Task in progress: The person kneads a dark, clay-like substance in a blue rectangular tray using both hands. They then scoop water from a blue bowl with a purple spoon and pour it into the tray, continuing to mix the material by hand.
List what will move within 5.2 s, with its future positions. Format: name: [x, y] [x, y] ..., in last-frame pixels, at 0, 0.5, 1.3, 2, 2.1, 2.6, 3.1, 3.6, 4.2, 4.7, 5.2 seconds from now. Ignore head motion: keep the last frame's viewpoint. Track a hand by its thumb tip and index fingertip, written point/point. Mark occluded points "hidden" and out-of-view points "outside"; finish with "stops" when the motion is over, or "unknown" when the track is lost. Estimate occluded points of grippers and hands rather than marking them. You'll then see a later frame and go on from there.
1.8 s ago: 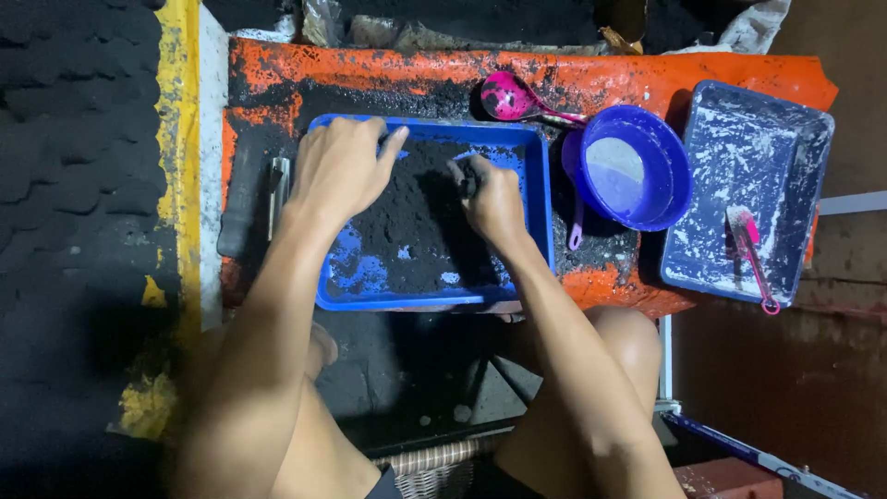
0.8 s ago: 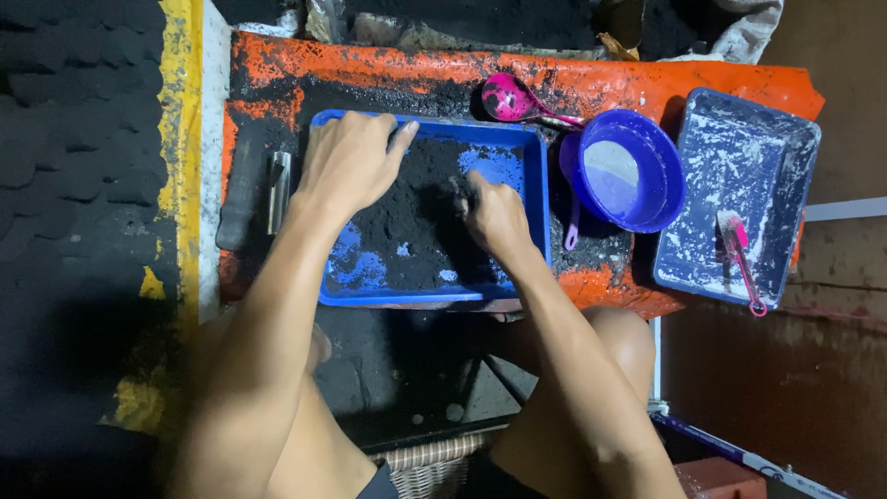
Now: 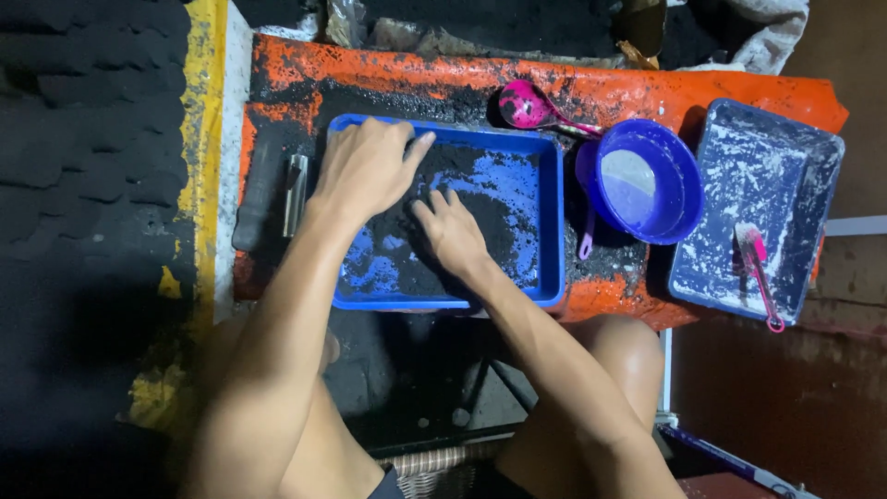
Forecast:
dark clay-like mixture: [423, 229] [430, 219] [427, 220] [428, 220] [429, 220] [428, 217] [433, 217] [436, 215] [436, 215] [432, 216] [426, 217]
left hand: [423, 142]/[407, 146] [416, 142]/[405, 156] [398, 165]/[385, 168] [405, 162]/[387, 166] [407, 163]/[388, 168] [410, 168]/[391, 168] [410, 170]/[391, 173] [408, 173]/[391, 170] stops
right hand: [428, 227]/[418, 206] [460, 201]/[465, 175] [450, 203]/[445, 189] [461, 196]/[463, 179] [458, 191]/[456, 172] [455, 178]/[449, 167] [471, 187]/[467, 178] [476, 177]/[471, 163] [482, 196]/[481, 184] [464, 218]/[452, 171] [405, 264]/[454, 164]

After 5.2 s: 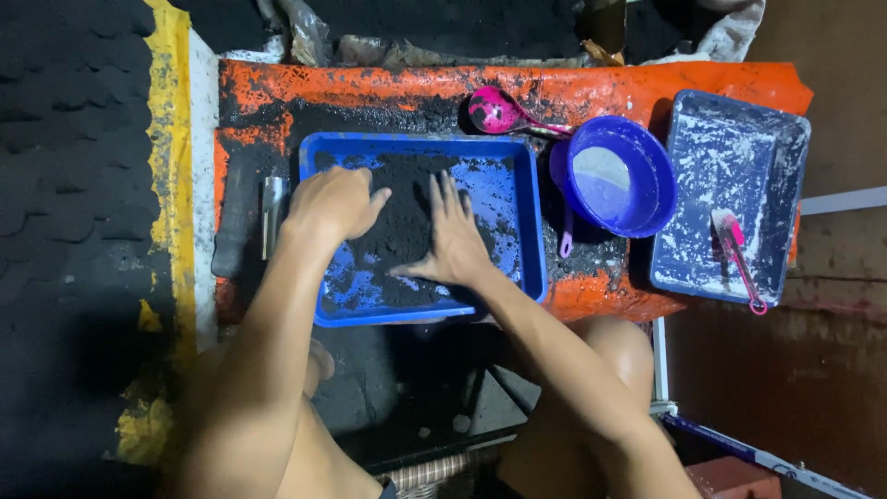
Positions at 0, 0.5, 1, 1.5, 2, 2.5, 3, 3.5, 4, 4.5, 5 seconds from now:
dark clay-like mixture: [403, 230] [400, 229] [412, 237] [426, 231] [427, 234] [422, 238] stops
left hand: [383, 193]/[361, 186] [374, 190]/[354, 184] [386, 197]/[363, 183] [425, 221]/[391, 176] [447, 244]/[430, 194] [416, 253]/[384, 207] [408, 260]/[394, 235] [406, 268]/[386, 235] [408, 262]/[390, 236] [393, 269]/[390, 256] [403, 271]/[384, 221]
right hand: [386, 278]/[428, 176] [396, 236]/[391, 212] [444, 190]/[446, 183] [426, 273]/[439, 194] [442, 247]/[425, 200] [440, 256]/[455, 185] [455, 260]/[442, 211] [448, 272]/[447, 219] [453, 276]/[438, 236] [453, 284]/[451, 242] [454, 264]/[446, 235]

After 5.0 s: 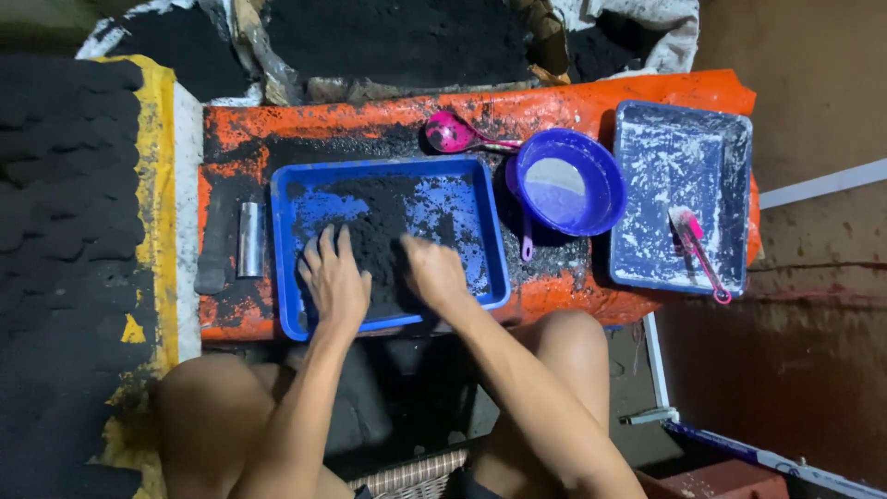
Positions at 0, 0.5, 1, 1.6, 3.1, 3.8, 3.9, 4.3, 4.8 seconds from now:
dark clay-like mixture: [384, 249] [384, 248] [384, 243] [382, 252] [373, 247] [361, 247] [357, 249] [368, 244] [390, 234]
left hand: [365, 278]/[343, 232] [355, 247]/[343, 221] [346, 228]/[340, 204] [375, 253]/[375, 225] [289, 190]/[290, 191] [310, 202]/[304, 199] [309, 199]/[307, 199] [326, 216]/[315, 215] [410, 302]/[390, 222]
right hand: [415, 269]/[405, 242] [410, 247]/[417, 211] [417, 230]/[415, 215] [377, 245]/[383, 214] [355, 253]/[346, 249] [387, 239]/[382, 229] [376, 234]/[385, 229] [386, 196]/[391, 191] [426, 153]/[425, 185]

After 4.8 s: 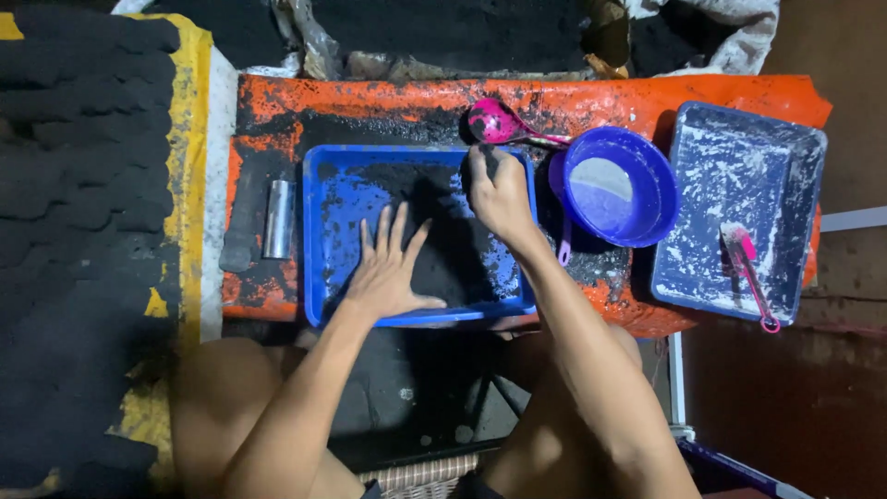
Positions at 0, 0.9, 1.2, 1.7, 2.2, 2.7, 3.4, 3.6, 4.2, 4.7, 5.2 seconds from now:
dark clay-like mixture: [430, 233] [438, 220] [444, 218] [436, 208] [436, 213] stops
left hand: [442, 305]/[429, 219] [437, 248]/[441, 222] [428, 215]/[426, 197] [404, 187]/[414, 171] [405, 173]/[401, 190] [386, 200]/[393, 169] [408, 183]/[405, 176] [401, 192]/[404, 181] [401, 189]/[396, 167] [398, 172]/[396, 163] [404, 182]/[400, 161]
right hand: [478, 150]/[472, 184] [463, 165]/[462, 173] [477, 158]/[473, 174] [459, 171]/[458, 168] [473, 156]/[461, 163] [456, 169]/[455, 164] [448, 175]/[441, 163] [451, 187]/[449, 173] [459, 163]/[456, 177] [454, 178]/[453, 174] [456, 169]/[455, 169]

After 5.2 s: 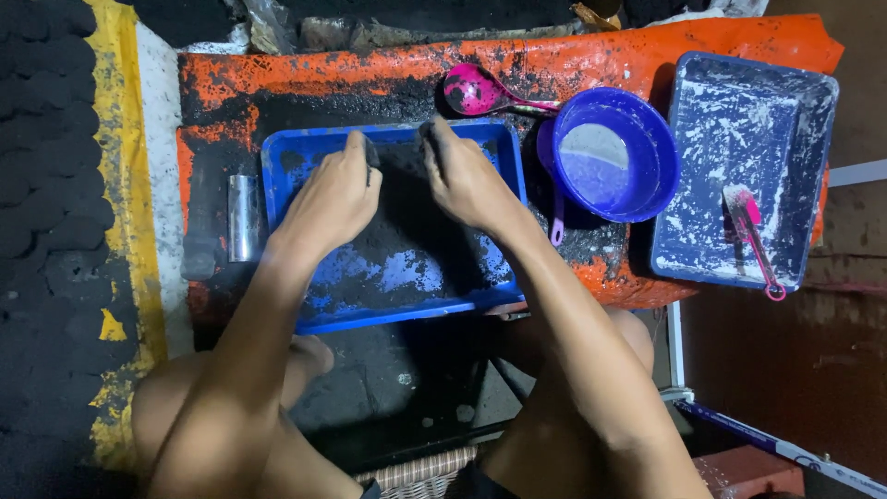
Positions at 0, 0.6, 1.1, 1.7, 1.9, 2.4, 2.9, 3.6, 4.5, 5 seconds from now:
dark clay-like mixture: [403, 205] [398, 209] [397, 209] [397, 212] [394, 212] [394, 212] [390, 212] [390, 215] [420, 215] [415, 215]
left hand: [368, 171]/[363, 145] [362, 172]/[364, 158] [356, 181]/[357, 159] [361, 167]/[361, 150] [359, 163]/[352, 151] [352, 191]/[356, 181] [336, 207]/[333, 168] [344, 204]/[351, 187] [403, 215]/[403, 202] [390, 184]/[394, 168]
right hand: [426, 152]/[426, 151] [435, 165]/[431, 162] [422, 188]/[431, 185] [443, 244]/[440, 242] [438, 244]/[437, 245] [429, 217]/[431, 207] [420, 236]/[420, 234] [414, 217]/[417, 216] [454, 171]/[466, 181] [451, 205]/[453, 193]

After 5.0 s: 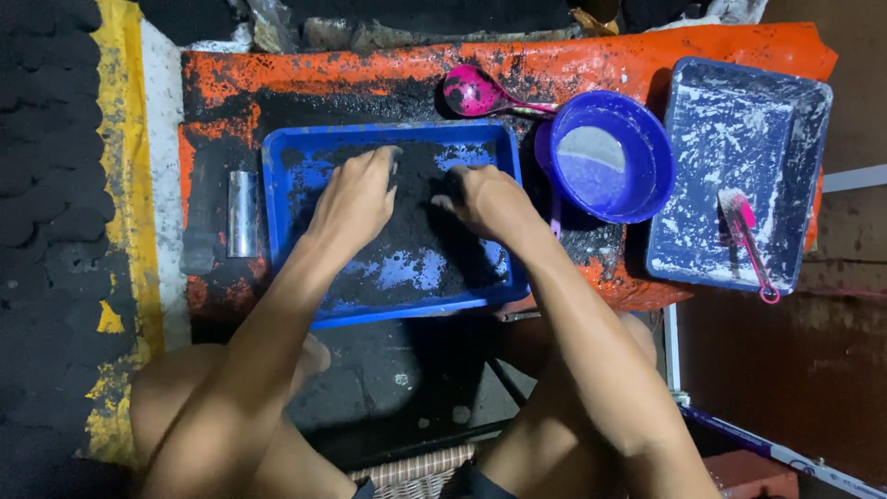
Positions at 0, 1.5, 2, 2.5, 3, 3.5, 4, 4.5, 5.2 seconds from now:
dark clay-like mixture: [413, 211] [399, 224] [394, 227] [400, 222] [406, 223] [400, 223] [389, 221] [390, 219] [403, 225]
left hand: [389, 179]/[393, 163] [360, 181]/[357, 191] [344, 193]/[345, 185] [346, 206]/[345, 184] [374, 192]/[367, 187] [371, 188]/[370, 189] [366, 203]/[357, 176] [370, 177]/[358, 183] [422, 237]/[383, 173]
right hand: [449, 202]/[452, 190] [434, 195]/[425, 179] [441, 169]/[441, 184] [439, 188]/[435, 162] [434, 186]/[436, 196] [424, 194]/[418, 193] [417, 246]/[400, 211] [405, 241]/[397, 224] [399, 263]/[424, 171]

